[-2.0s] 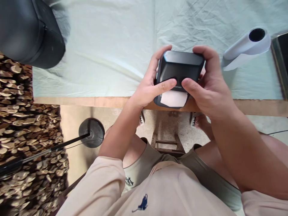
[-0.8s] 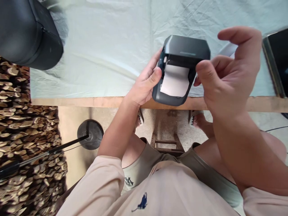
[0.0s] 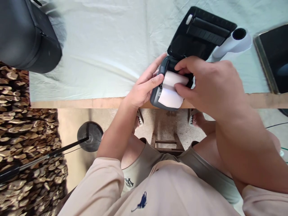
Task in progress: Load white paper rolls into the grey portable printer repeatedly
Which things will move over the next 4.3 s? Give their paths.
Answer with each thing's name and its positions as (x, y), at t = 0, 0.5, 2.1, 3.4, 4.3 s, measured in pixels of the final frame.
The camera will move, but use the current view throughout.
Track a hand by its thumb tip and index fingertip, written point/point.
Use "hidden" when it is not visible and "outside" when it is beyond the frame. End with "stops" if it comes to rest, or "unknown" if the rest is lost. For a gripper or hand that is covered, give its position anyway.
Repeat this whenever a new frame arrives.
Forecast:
grey portable printer: (175, 75) (159, 67) (164, 68) (168, 68) (163, 77)
white paper roll with small core: (175, 83) (207, 57) (193, 72) stops
white paper roll with wide black core: (232, 43) (232, 43) hidden (168, 78) (158, 95)
left hand: (164, 71)/(170, 54) (140, 63)/(150, 51) (148, 63)/(156, 45) (164, 86)/(158, 44) (151, 64)/(161, 63)
right hand: (178, 85)/(177, 70) (207, 62)/(197, 56) unknown

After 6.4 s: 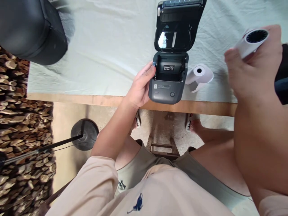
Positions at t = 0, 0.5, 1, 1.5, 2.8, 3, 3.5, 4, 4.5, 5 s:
grey portable printer: (169, 72) (171, 71) (170, 71) (171, 76) (170, 77) (170, 79) (179, 77) (177, 77) stops
white paper roll with small core: (198, 76) (198, 76) (203, 62) (178, 71) (171, 92) (170, 96) (177, 94) (175, 93) stops
white paper roll with wide black core: (250, 44) (235, 61) stops
left hand: (152, 64)/(161, 55) (157, 62)/(168, 62) (156, 64)/(166, 55) (163, 71)/(169, 60) (165, 91)/(153, 47) (167, 84)/(160, 52) (160, 86)/(152, 47) unknown
right hand: (223, 58)/(242, 45) (206, 82)/(218, 62) (191, 72)/(215, 51) (178, 78)/(176, 67) (177, 74)/(183, 50) (170, 86)/(180, 53) (182, 85)/(193, 51) (180, 85)/(190, 51) stops

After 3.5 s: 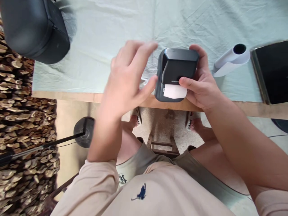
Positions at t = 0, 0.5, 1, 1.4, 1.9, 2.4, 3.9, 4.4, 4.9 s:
grey portable printer: (176, 74) (175, 74) (174, 75) (174, 75) (176, 67) (170, 75) (168, 70) stops
white paper roll with small core: (175, 91) (173, 91) (173, 91) (172, 91) (173, 86) (167, 91) (209, 61) (201, 67) (201, 67)
white paper roll with wide black core: (231, 59) (231, 59) (231, 59) (231, 59) (231, 59) (231, 59) (231, 59) (231, 59) (268, 32)
right hand: (179, 83)/(190, 49) (177, 83)/(188, 49) (175, 83)/(187, 49) (176, 83)/(188, 49) (182, 74)/(191, 37) (176, 83)/(182, 44) (193, 66)/(200, 59) (207, 70)/(220, 43) (266, 39)/(273, 15)

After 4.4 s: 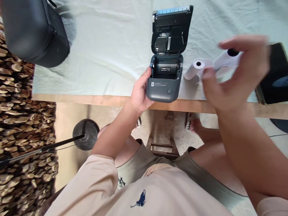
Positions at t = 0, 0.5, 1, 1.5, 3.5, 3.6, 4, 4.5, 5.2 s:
grey portable printer: (165, 72) (166, 73) (170, 77) (172, 78) (164, 79) (164, 80) (165, 80) (171, 77) (166, 76)
white paper roll with wide black core: (226, 60) (260, 35) (182, 68) (182, 73) (159, 92) (159, 93) (159, 93) (169, 82) (215, 64)
left hand: (148, 67)/(162, 61) (151, 67)/(164, 67) (159, 70)/(168, 72) (160, 71)/(169, 72) (149, 77)/(152, 81) (150, 76)/(153, 81) (151, 72)/(157, 78) (156, 72)/(167, 76) (150, 71)/(161, 77)
right hand: (202, 72)/(214, 46) (258, 42)/(264, 19) (179, 80)/(179, 62) (182, 76)/(179, 70) (170, 87)/(170, 56) (170, 89)/(170, 56) (171, 90)/(173, 53) (202, 53)/(206, 38) unknown

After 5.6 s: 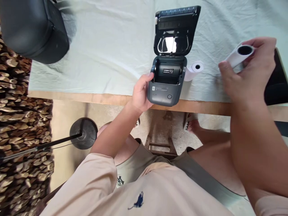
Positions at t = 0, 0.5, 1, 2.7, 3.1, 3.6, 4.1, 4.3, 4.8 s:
grey portable printer: (167, 76) (167, 75) (164, 74) (169, 75) (169, 76) (170, 77) (173, 80) stops
white paper roll with small core: (194, 71) (194, 71) (209, 52) (214, 62) (201, 65) (212, 58) (180, 74) stops
white paper roll with wide black core: (239, 56) (238, 63) stops
left hand: (152, 72)/(163, 76) (151, 71)/(167, 73) (148, 71)/(163, 71) (156, 74)/(166, 69) (156, 75)/(164, 75) (159, 74)/(165, 74) (164, 76)/(168, 71) (164, 75)/(168, 72) (165, 75)/(168, 74)
right hand: (218, 72)/(237, 50) (188, 79)/(200, 59) (217, 48)/(200, 53) (218, 56)/(203, 57) (208, 62)/(199, 60) (213, 58)/(214, 53) (183, 81)/(190, 77) (181, 83)/(185, 72) (183, 84)/(186, 70)

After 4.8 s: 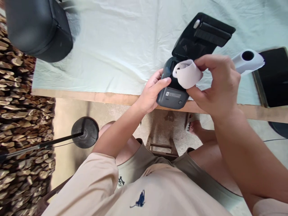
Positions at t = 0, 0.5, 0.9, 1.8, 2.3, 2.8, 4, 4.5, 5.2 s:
grey portable printer: (177, 79) (176, 78) (175, 78) (177, 85) (176, 82) (176, 88) (191, 80) (193, 77) (184, 76)
white paper roll with small core: (187, 73) (179, 74) (175, 84) (171, 102) (171, 98) (169, 104) (190, 97) (190, 95) (178, 93)
left hand: (170, 74)/(173, 73) (168, 74)/(173, 72) (172, 81)/(172, 76) (170, 80)/(174, 76) (159, 74)/(169, 77) (162, 77)/(165, 81) unknown
right hand: (189, 84)/(193, 68) (187, 82)/(187, 76) (191, 93)/(190, 86) (176, 93)/(188, 62) (181, 90)/(192, 53) (181, 94)/(195, 48) (193, 81)/(205, 56) (198, 77)/(209, 53) (190, 84)/(201, 48)

